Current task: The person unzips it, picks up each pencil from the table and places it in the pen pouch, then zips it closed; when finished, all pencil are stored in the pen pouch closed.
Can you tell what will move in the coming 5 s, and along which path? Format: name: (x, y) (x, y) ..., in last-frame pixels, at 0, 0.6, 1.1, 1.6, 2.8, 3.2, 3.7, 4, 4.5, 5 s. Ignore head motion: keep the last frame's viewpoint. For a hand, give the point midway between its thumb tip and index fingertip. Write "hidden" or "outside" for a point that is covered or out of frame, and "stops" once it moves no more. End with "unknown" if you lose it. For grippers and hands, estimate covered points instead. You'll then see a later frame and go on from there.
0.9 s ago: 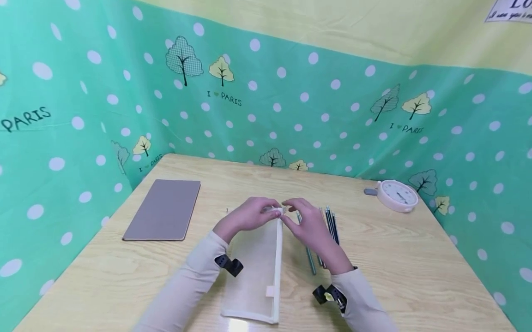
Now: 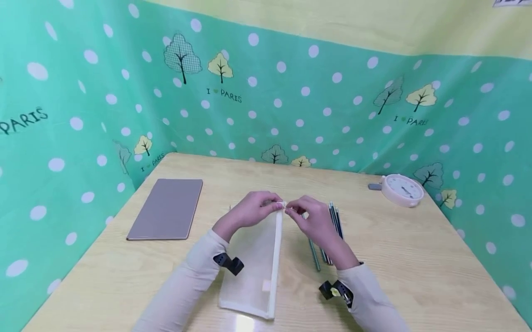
translucent white zip pen pouch: (252, 263) (264, 253) (261, 234) (265, 236) (268, 214) (255, 205) (254, 212) stops
dark blue striped pencil: hidden hidden hidden hidden hidden hidden (343, 239) (343, 239) (349, 239) (318, 195)
left hand: (280, 208) (274, 195) (249, 175) (246, 171) (260, 204) (249, 196) (248, 203) (251, 202) (252, 201) (253, 199)
right hand: (284, 212) (283, 215) (285, 243) (307, 268) (279, 240) (278, 224) (334, 209) (339, 219) (343, 210) (335, 168)

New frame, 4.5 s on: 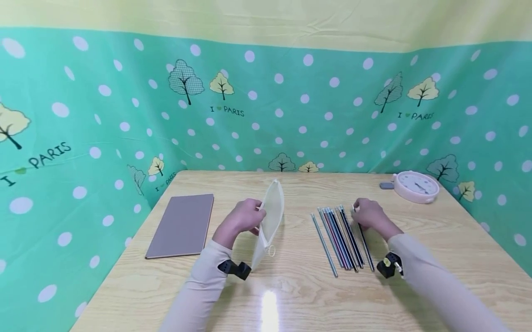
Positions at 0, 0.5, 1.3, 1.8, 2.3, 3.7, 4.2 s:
dark blue striped pencil: (365, 242) (328, 199) (286, 208) (283, 209) (282, 211) hidden hidden
right hand: (355, 212) (342, 171) (296, 182) (288, 186) (284, 191) (344, 208) (342, 210)

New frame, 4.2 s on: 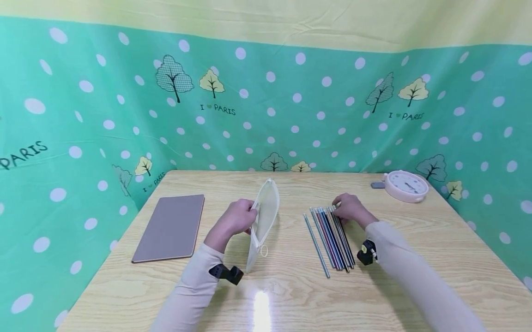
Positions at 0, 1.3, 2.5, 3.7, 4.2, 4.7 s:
dark striped pencil: (345, 238) (305, 196) (279, 210) (260, 224) hidden hidden
right hand: (334, 210) (324, 169) (293, 183) (290, 193) (334, 208) (330, 215)

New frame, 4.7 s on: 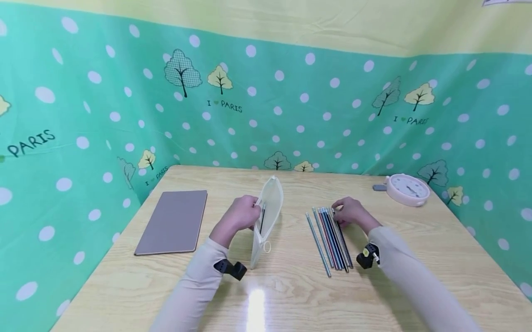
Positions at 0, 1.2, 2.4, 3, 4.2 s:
navy and white striped pencil: (343, 239) (319, 212) (285, 205) (285, 205) (277, 210)
right hand: (332, 215) (323, 184) (302, 180) (302, 181) (282, 192)

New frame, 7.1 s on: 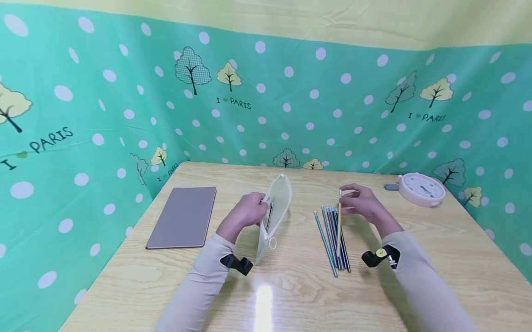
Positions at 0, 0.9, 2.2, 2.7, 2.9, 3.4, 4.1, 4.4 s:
pale yellow pencil: (339, 224) (305, 205) (288, 205) (283, 208) (284, 208) (282, 211) (278, 212) hidden
right hand: (338, 195) (318, 176) (298, 184) (291, 188) (289, 189) (287, 193) (285, 192) (308, 192)

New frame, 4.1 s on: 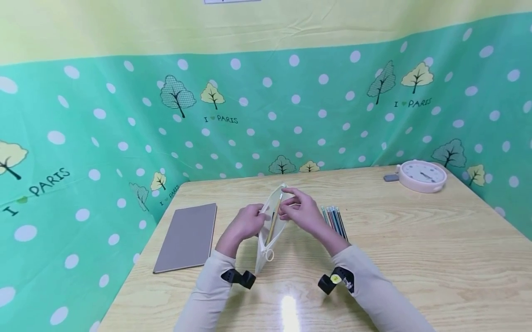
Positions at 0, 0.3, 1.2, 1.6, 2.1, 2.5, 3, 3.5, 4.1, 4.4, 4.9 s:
black striped pencil: hidden (347, 240) (348, 239) (332, 222) (313, 211) (301, 210) (289, 214) (287, 213) (289, 207) (283, 211) (277, 216)
right hand: (279, 199) (302, 196) (337, 211) (330, 190) (316, 178) (310, 178) (300, 182) (301, 182) (306, 178) (293, 187) (281, 199)

